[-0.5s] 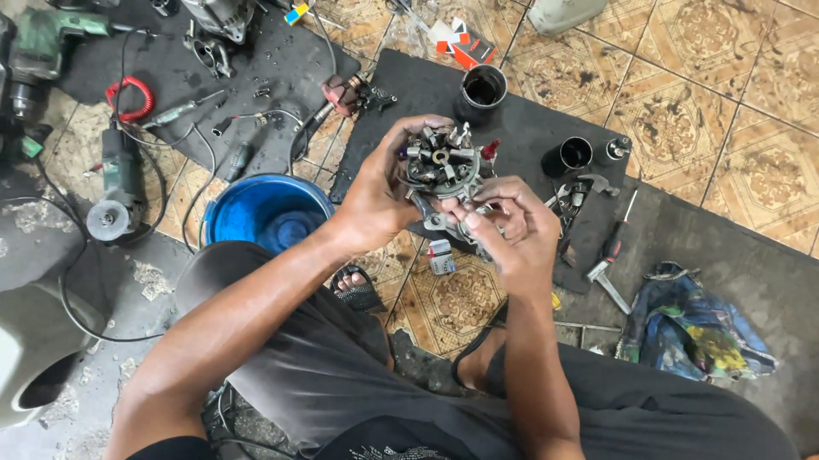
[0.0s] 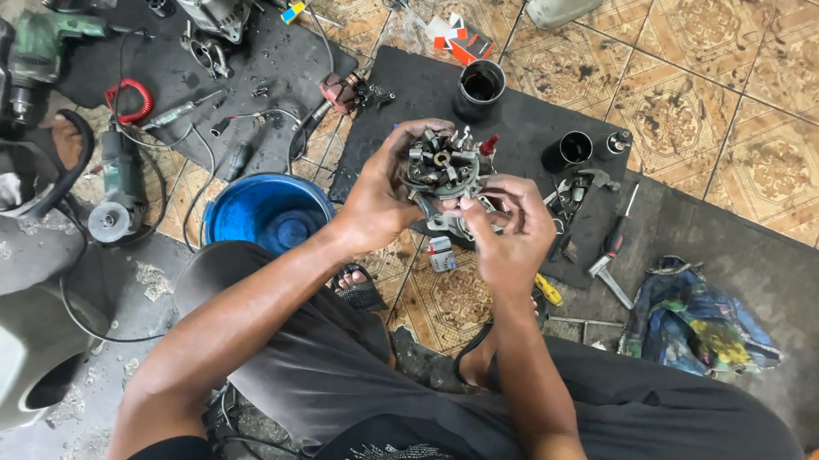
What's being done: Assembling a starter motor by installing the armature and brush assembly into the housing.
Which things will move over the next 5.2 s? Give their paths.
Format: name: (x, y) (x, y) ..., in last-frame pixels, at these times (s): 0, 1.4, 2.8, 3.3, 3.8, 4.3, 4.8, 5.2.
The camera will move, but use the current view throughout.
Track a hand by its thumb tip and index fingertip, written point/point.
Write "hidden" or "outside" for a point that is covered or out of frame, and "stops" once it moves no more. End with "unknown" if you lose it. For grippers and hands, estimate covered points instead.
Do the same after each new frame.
round metal brush holder assembly: (443, 164) (438, 175) (444, 222) stops
carbon brush with braided copper lead: (481, 201) (486, 198) (478, 240) (479, 242) (487, 246) (485, 245) (483, 243) (477, 246)
left hand: (451, 204)/(445, 129) (456, 212)/(452, 140) (410, 262)/(471, 191) (435, 265)/(473, 195) (441, 266)/(475, 197) (437, 267)/(475, 198) (434, 263)/(475, 196) (430, 274)/(473, 195)
right hand: (467, 200)/(490, 190) (488, 205)/(503, 198) (484, 249)/(496, 230) (491, 252)/(497, 236) (495, 257)/(507, 235) (493, 254)/(504, 233) (490, 252)/(503, 233) (484, 259)/(498, 242)

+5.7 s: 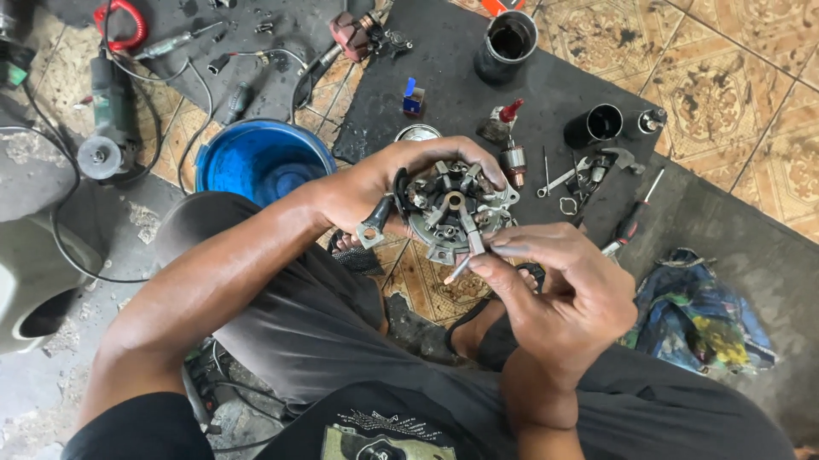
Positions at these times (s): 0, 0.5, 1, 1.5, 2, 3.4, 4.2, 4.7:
round metal brush holder assembly: (452, 207) (442, 209) (445, 207) (449, 196) (465, 163) (419, 83) (424, 62) (430, 56)
carbon brush with braided copper lead: (475, 245) (461, 253) (466, 251) (491, 239) (520, 184) (445, 104) (444, 86) (450, 84)
left hand: (432, 248)/(491, 181) (421, 253)/(485, 186) (425, 250)/(487, 184) (428, 248)/(492, 173) (418, 215)/(492, 127) (429, 87)/(405, 76) (427, 89)/(404, 55) (399, 78)/(390, 56)
right hand: (471, 259)/(508, 245) (457, 269)/(499, 259) (468, 263)/(507, 254) (504, 249)/(529, 238) (534, 189)/(550, 179) (444, 105)/(447, 102) (436, 95)/(440, 84) (507, 135)/(507, 121)

